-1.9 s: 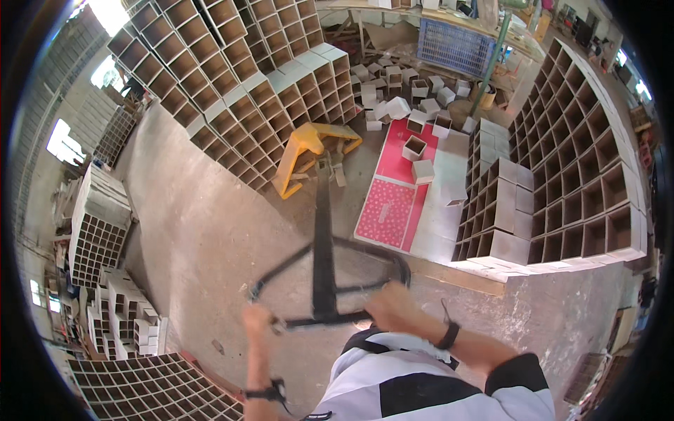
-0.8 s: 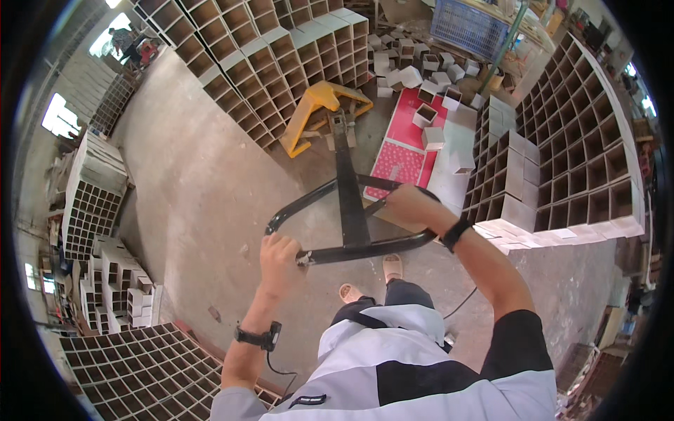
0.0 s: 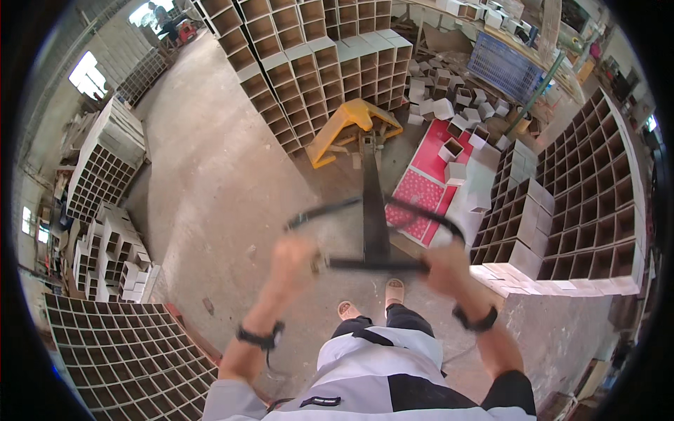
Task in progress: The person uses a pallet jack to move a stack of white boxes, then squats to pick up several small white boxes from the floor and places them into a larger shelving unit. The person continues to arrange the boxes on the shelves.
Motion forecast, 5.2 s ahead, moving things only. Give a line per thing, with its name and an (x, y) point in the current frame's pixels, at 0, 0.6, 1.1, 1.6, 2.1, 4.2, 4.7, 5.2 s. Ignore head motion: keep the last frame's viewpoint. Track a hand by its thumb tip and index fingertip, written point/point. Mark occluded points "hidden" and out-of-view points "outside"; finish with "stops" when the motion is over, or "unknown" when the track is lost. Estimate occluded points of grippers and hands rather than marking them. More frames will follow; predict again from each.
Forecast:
yellow pallet jack with black handle: (371, 184) (366, 188) (366, 191) (346, 176) (341, 162) hidden (403, 30) (364, 84)
left hand: (315, 263)/(314, 259) (303, 280)/(300, 277) (310, 300)/(305, 299) (262, 201)/(256, 198) (243, 163)/(240, 159) unknown
right hand: (418, 275)/(428, 267) (398, 295)/(398, 288) (390, 313)/(395, 310) (371, 230)/(386, 223) (449, 208)/(464, 184) (415, 129)/(415, 130) (403, 119)/(402, 119) (416, 100)/(411, 100)

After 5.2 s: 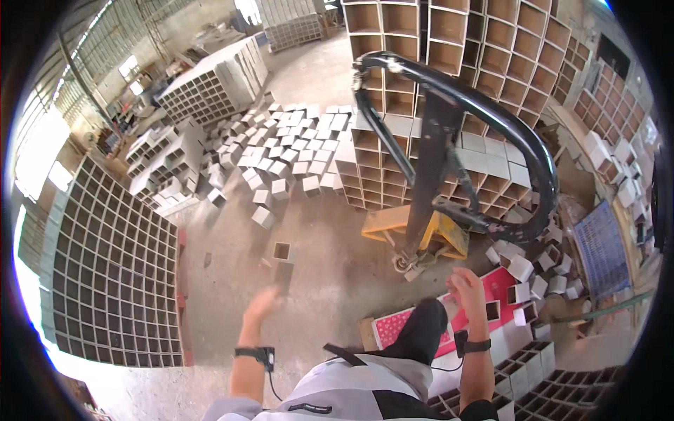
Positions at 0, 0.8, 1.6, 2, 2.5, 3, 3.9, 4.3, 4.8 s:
yellow pallet jack with black handle: (420, 216) (416, 210) (420, 195) (401, 181) (359, 181) (386, 223) (483, 294) stops
left hand: (281, 299)/(279, 290) (282, 259)/(277, 251) (397, 95)/(401, 65) (393, 92)/(399, 63) (349, 107)/(354, 81) (252, 235)/(257, 228) (176, 294)/(179, 295) (210, 250)/(215, 244) (259, 222)/(257, 221)
right hand: (456, 275)/(454, 267) (518, 214)/(490, 197) (590, 204)/(618, 192) (602, 170)/(597, 176) (566, 222)/(562, 214) (555, 206)/(537, 198) (254, 276)/(263, 277) (261, 257)/(272, 258) (280, 250)/(282, 253)

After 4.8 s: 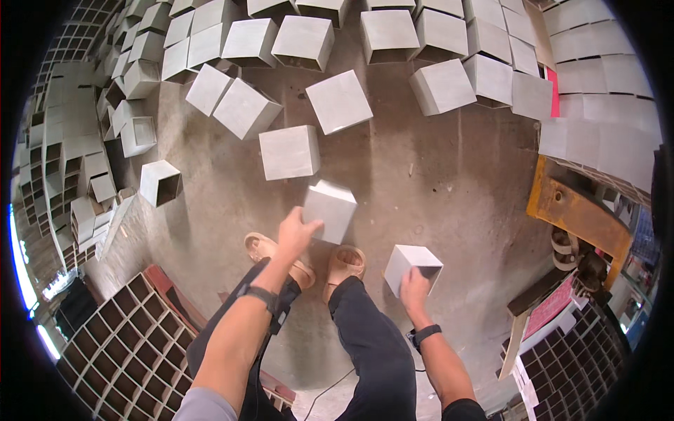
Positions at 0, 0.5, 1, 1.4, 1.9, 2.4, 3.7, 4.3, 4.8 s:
small white open box: (413, 270) (421, 180) (416, 188) (416, 188) (416, 188) (416, 188) (427, 172) (434, 174) (416, 156)
small white open box: (330, 212) (358, 180) (361, 180) (361, 180) (361, 180) (361, 180) (361, 180) (397, 143) (373, 135)
small white open box: (289, 153) (289, 153) (289, 153) (290, 154) (312, 136) (346, 101) (278, 110) (349, 117) (326, 118)
small white open box: (339, 102) (339, 102) (338, 102) (339, 102) (497, 180) (461, 197) (464, 191) (468, 199) (456, 170)
left hand: (322, 222)/(311, 215) (379, 198)/(377, 186) (290, 154)/(257, 128) (299, 180)/(310, 132) (298, 150)/(290, 92) (328, 85)/(336, 71) (271, 105)/(267, 102) (330, 107)/(321, 108) (322, 127)/(317, 99)
right hand: (406, 271)/(409, 273) (402, 176)/(406, 178) (336, 109)/(368, 79) (348, 97)/(351, 91) (519, 199)/(519, 180) (449, 189)/(449, 191) (446, 180)/(446, 182) (447, 183)/(453, 182) (468, 108)/(474, 113)

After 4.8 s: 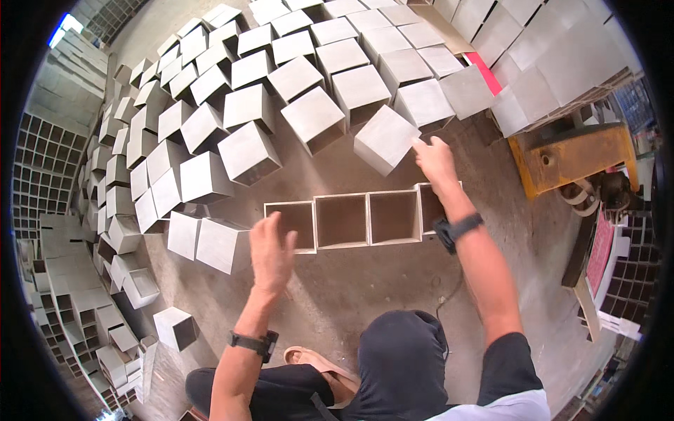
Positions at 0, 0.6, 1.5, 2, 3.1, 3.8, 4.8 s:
small white open box: (394, 217) (394, 217) (391, 217) (511, 357) hidden hidden hidden
small white open box: (341, 221) (340, 219) (341, 220) (463, 363) hidden hidden hidden
small white open box: (292, 226) (286, 227) (287, 226) (310, 342) hidden hidden hidden
small white open box: (433, 208) (433, 208) (434, 208) (549, 347) hidden hidden hidden
small white open box: (386, 140) (509, 160) (481, 200) (594, 346) hidden hidden hidden
left hand: (293, 236)/(276, 213) (319, 234)/(308, 218) (318, 226)/(312, 224) (364, 353)/(358, 340) unknown
right hand: (416, 143)/(424, 143) (503, 164)/(505, 160) (456, 205)/(457, 201) (545, 347)/(545, 348) unknown

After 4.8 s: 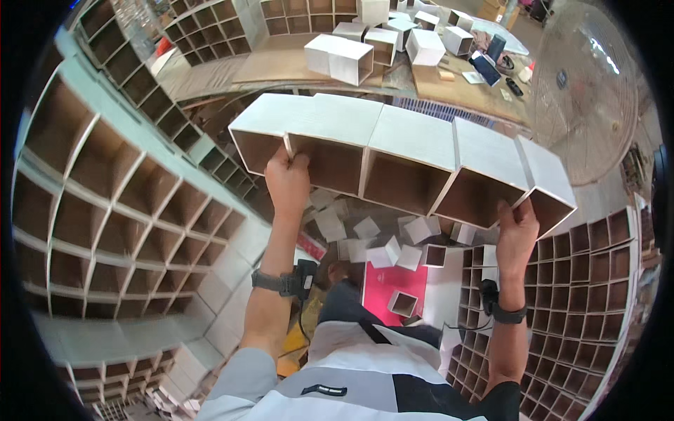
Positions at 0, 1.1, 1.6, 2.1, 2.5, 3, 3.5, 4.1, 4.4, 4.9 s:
small white open box: (409, 160) outside outside outside stops
small white open box: (332, 145) outside outside outside stops
small white open box: (263, 132) (165, 25) outside outside outside stops
small white open box: (482, 177) outside outside outside stops
small white open box: (548, 192) outside outside outside outside stops
small white open box: (373, 11) (373, 11) (373, 11) (373, 11) (373, 11) (369, 2) outside (278, 17) stops
small white open box: hidden hidden hidden (360, 28) (360, 28) (360, 28) (360, 28) (368, 30) (368, 28) (363, 8)
left hand: (301, 154)/(303, 154) (202, 19)/(199, 16) outside outside (316, 7)/(307, 3) (363, 2)/(357, 7) (294, 10)/(272, 11) (271, 42)/(263, 25) (261, 41)/(256, 26) (265, 38)/(258, 27)
right hand: (505, 201)/(509, 190) outside outside outside (401, 1)/(405, 1) (384, 2)/(382, 10) (304, 11)/(307, 9) (377, 29)/(381, 24) (380, 29)/(384, 23) (383, 8)/(381, 4)

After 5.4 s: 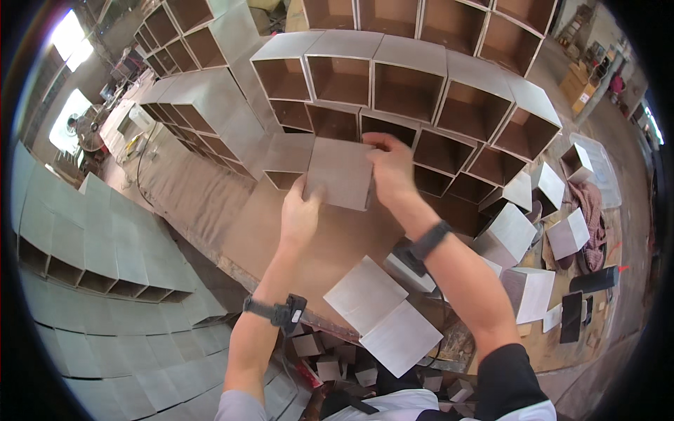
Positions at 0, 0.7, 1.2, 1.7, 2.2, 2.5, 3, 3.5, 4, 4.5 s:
small white open box: (340, 174) (357, 181) stops
small white open box: (364, 295) (367, 295) (330, 245) (374, 241) (360, 188) stops
small white open box: (405, 265) (405, 265) (405, 265) (429, 255) (415, 206) (410, 203) (420, 210) (426, 212) (427, 215) (411, 202)
small white open box: (468, 282) (468, 283) (466, 280) (474, 271) (454, 240) (457, 239) (469, 261) (467, 267) (484, 288) (496, 332)
left hand: (324, 187)/(310, 171) (345, 293)/(342, 281) (299, 239)/(297, 238) (338, 232)/(336, 230) (344, 225)/(339, 199) (366, 228)/(361, 192) (415, 232)/(403, 192) (423, 242)/(418, 189) (403, 226)/(443, 199) (426, 236)/(455, 218)
right hand: (367, 153)/(363, 137) (485, 299)/(501, 278) (484, 296)/(482, 285) (487, 288)/(486, 275) (463, 266)/(474, 248) (460, 270)/(489, 248) (489, 277)/(494, 249) (490, 280)/(490, 253) (510, 308)/(514, 278) (513, 345)/(521, 323)

